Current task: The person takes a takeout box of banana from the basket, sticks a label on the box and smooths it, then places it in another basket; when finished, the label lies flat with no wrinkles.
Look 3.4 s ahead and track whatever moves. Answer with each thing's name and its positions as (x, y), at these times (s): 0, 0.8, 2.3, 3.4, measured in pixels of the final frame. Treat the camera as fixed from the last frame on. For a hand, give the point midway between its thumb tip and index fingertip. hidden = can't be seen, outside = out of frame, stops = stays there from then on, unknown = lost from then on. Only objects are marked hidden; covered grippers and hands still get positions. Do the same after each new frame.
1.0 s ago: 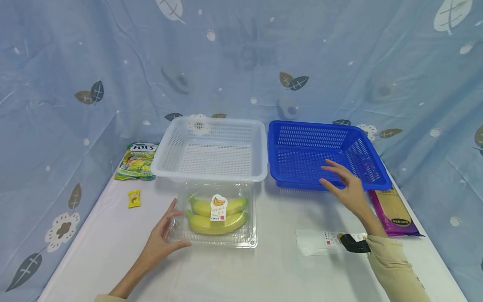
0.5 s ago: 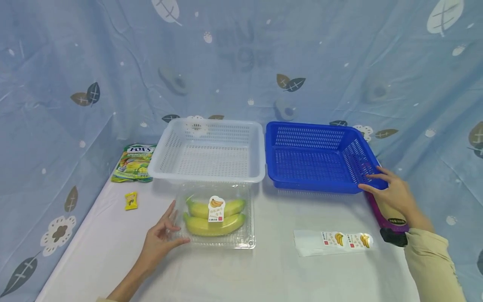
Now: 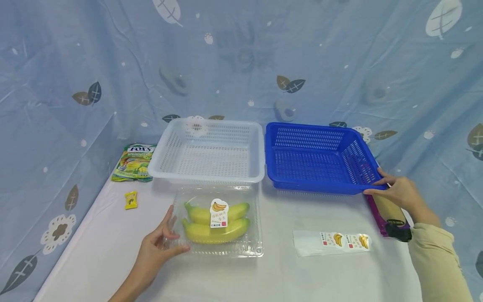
clear plastic box of bananas: (217, 221) (241, 184) (299, 153) (317, 155)
left hand: (183, 244) (206, 205) (274, 162) (305, 161)

